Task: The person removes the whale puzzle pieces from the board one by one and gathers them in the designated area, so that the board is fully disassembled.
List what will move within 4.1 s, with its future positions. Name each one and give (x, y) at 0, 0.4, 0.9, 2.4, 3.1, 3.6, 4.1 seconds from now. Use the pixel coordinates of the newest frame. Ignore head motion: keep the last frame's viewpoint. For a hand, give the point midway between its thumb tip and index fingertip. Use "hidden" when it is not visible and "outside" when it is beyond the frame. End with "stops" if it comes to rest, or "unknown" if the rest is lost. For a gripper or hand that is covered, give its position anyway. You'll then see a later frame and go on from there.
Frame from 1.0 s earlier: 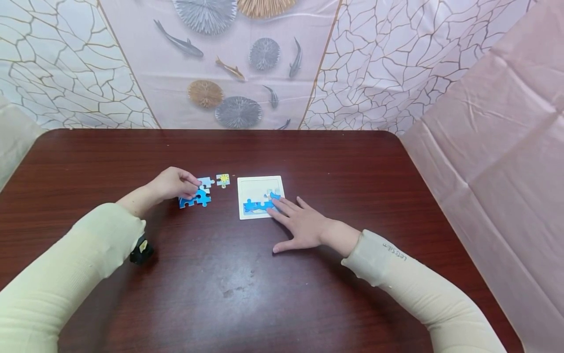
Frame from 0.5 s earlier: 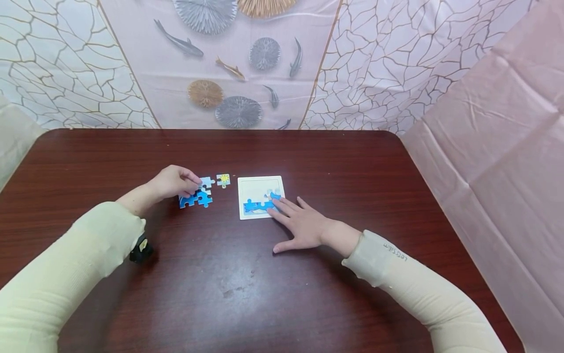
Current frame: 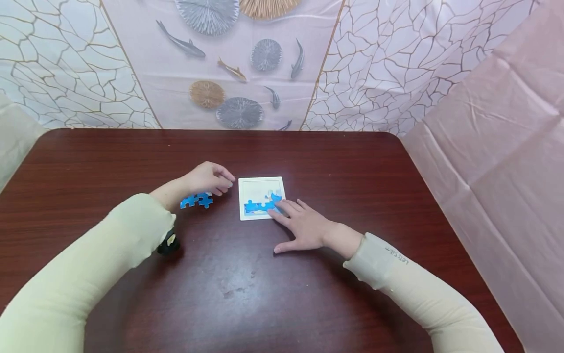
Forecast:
white and blue whale-tail puzzle piece: (274, 196) (274, 196) (274, 196) (265, 185) (243, 183) (227, 186) (224, 193)
left hand: (239, 184) (263, 188) (272, 191) (265, 182) (243, 180) (227, 182) (224, 189)

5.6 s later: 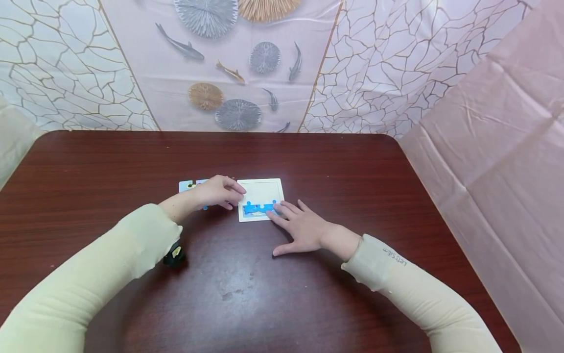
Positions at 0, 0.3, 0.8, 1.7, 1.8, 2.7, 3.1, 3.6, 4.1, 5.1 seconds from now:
blue whale-head corner puzzle piece: (249, 209) (249, 209) (249, 209) (250, 208) (251, 207) (250, 207) (237, 202) (218, 201) (201, 204) (188, 217)
left hand: (251, 197) (255, 200) (255, 198) (258, 200) (258, 201) (255, 201) (243, 197) (224, 196) (206, 199) (193, 210)

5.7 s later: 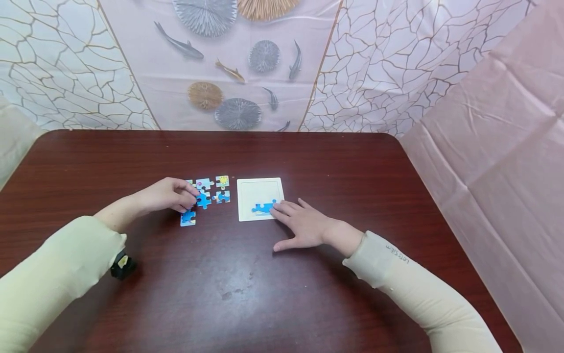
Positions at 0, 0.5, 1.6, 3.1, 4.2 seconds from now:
left hand: (206, 199) (235, 198) (259, 202) (262, 205) (259, 201)

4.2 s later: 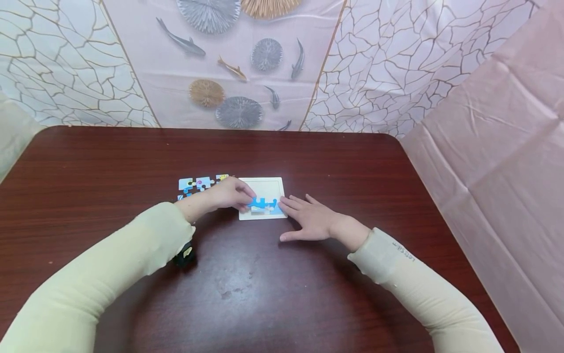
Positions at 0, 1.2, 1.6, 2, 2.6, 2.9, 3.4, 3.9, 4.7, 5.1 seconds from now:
blue whale-belly edge puzzle piece: (259, 204) (224, 208) (215, 211) (210, 213) stops
left hand: (260, 200) (227, 202) (218, 206) (212, 208) (212, 205) (211, 204) (234, 195) (270, 198) (276, 201) (277, 201)

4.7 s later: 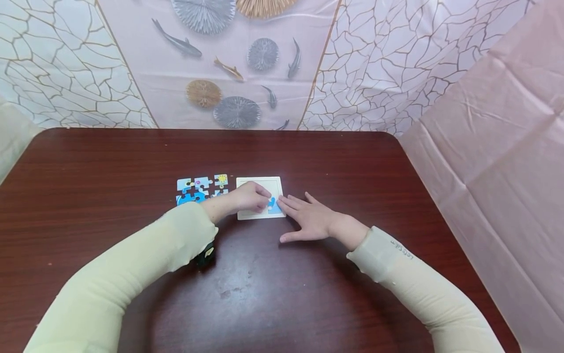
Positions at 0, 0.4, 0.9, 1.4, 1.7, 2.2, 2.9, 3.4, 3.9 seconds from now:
light blue corner puzzle piece: (274, 206) (274, 206) (268, 200) (252, 197) (242, 198) (235, 202) (229, 210) (229, 211) hidden
left hand: (274, 200) (276, 200) (270, 193) (255, 190) (246, 192) (238, 195) (233, 201) (232, 203) unknown

